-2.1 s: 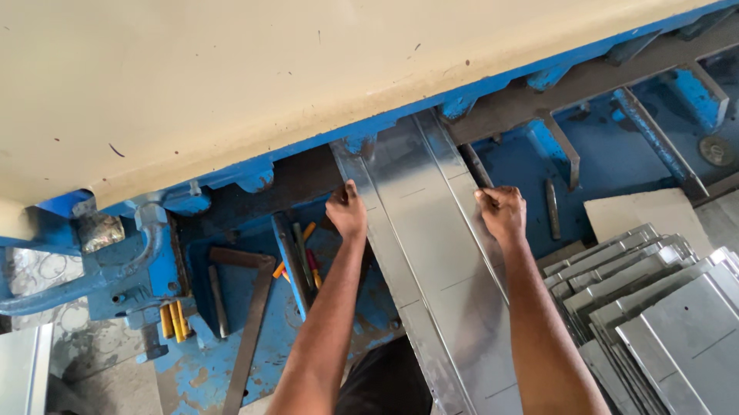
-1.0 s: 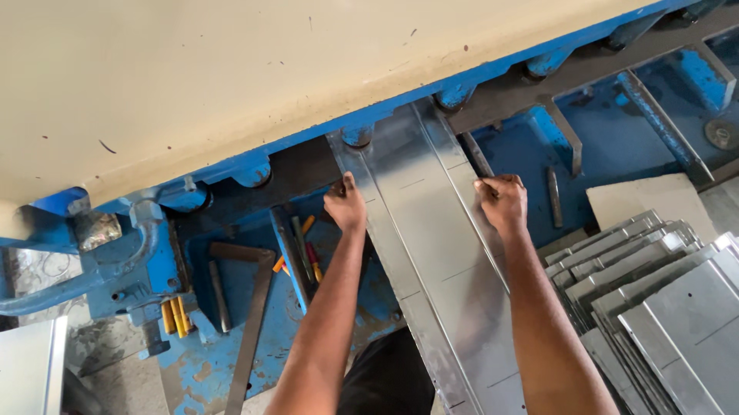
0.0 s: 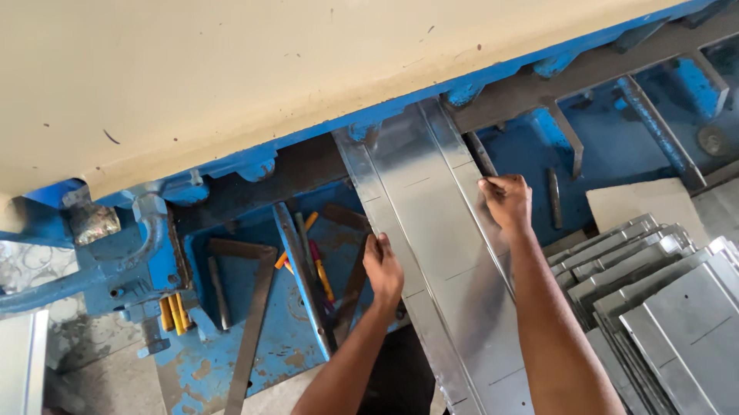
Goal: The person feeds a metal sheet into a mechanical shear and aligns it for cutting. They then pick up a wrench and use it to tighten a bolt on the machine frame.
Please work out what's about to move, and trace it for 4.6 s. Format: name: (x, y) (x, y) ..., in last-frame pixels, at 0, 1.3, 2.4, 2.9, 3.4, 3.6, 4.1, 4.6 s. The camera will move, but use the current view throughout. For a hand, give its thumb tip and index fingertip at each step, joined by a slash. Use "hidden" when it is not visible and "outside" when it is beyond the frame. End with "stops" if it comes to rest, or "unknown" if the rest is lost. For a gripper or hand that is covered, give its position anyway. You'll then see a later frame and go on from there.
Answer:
left hand: (383, 235)/(386, 251) (348, 171)/(354, 188) (350, 179)/(354, 181) (352, 180)/(355, 187) stops

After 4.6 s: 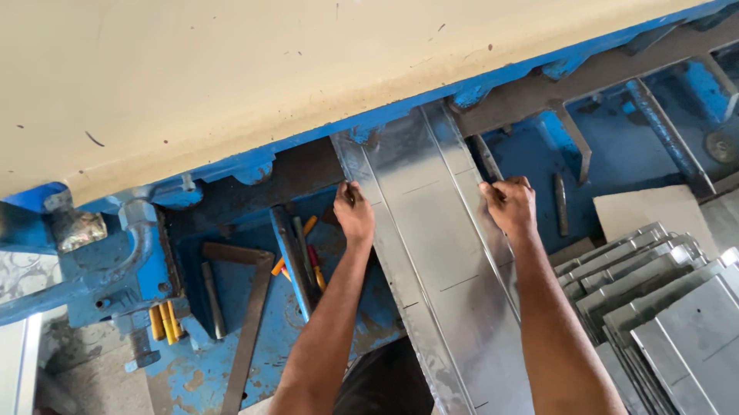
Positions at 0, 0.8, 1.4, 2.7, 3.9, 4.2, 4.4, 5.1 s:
ribbed silver metal sheet: (439, 256) (437, 257) (436, 249) (425, 238) (431, 244) stops
left hand: (352, 183)/(357, 190) (351, 183)/(356, 192) (352, 182)/(356, 189) (374, 255)/(367, 248) (355, 190)/(358, 199) (351, 184)/(356, 198) (348, 183)/(353, 193) (349, 183)/(354, 191)
right hand: (480, 186)/(491, 191) (479, 187)/(489, 192) (479, 188)/(490, 198) (488, 210)/(485, 207) (484, 211)/(489, 208) stops

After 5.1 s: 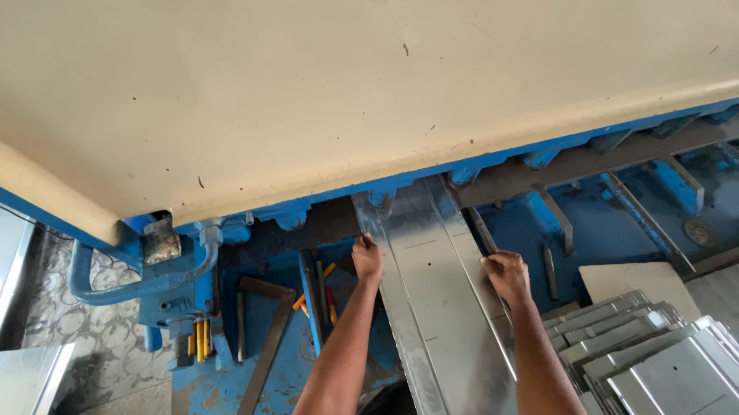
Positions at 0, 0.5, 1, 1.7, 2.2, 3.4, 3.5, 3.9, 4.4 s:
left hand: (368, 234)/(372, 241) (367, 233)/(372, 238) (367, 233)/(371, 239) (367, 232)/(371, 238) (369, 232)/(373, 238) (369, 232)/(373, 235) (370, 232)/(373, 236) (370, 230)/(372, 234) (392, 302)/(394, 315)

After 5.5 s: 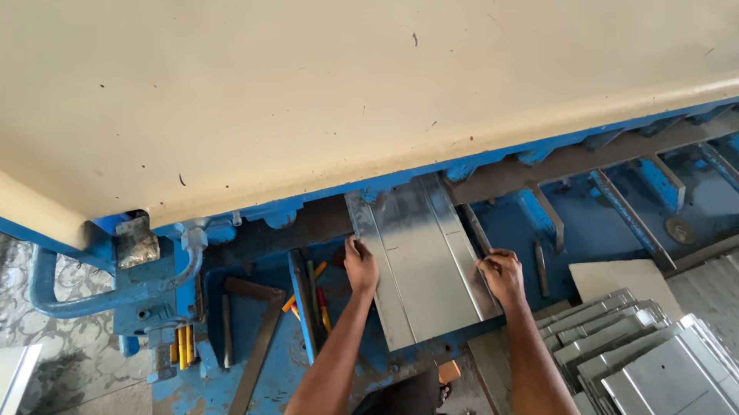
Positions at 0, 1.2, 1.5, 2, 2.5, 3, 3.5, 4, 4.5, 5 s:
ribbed silver metal sheet: (421, 259) (424, 258) (425, 260) (424, 258) (425, 258) (424, 256) (424, 257) (423, 257) (412, 228) (409, 213)
left hand: (361, 243)/(360, 239) (364, 242)/(358, 233) (365, 244)/(359, 234) (364, 242)/(359, 234) (365, 241)/(359, 233) (364, 241)/(361, 237) (364, 240)/(360, 233) (379, 285)/(378, 287) (365, 241)/(367, 245) (367, 236)/(372, 241)
right hand: (480, 263)/(484, 263) (481, 260)/(486, 258) (482, 260)/(488, 257) (482, 259)/(487, 257) (483, 257)/(488, 251) (481, 257)/(484, 252) (481, 256)/(485, 252) (481, 257)/(486, 253) (480, 255)/(484, 249) (455, 261)/(481, 222)

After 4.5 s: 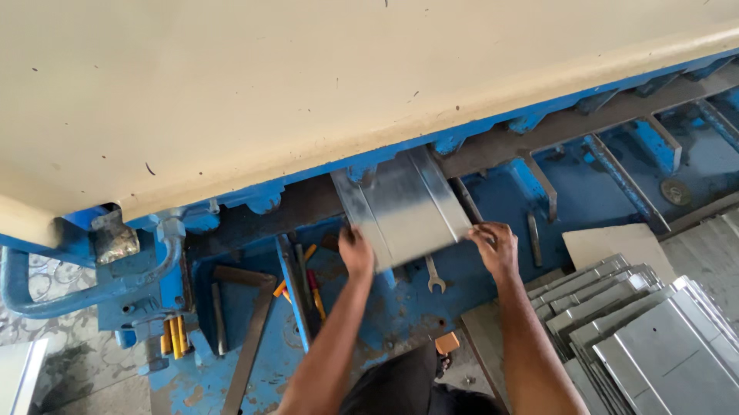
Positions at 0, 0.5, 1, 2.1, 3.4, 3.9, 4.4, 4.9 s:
ribbed silver metal sheet: (402, 209) (398, 193) (407, 188) (407, 185) stops
left hand: (354, 225)/(357, 228) (356, 219)/(361, 224) (369, 213)/(365, 221) (359, 207)/(362, 214) stops
right hand: (471, 232)/(476, 226) (446, 241)/(472, 199) (457, 206)/(461, 187) (454, 206)/(462, 186) (452, 205)/(460, 185) (450, 204)/(457, 185) (459, 207)/(457, 184) (459, 208)/(458, 184)

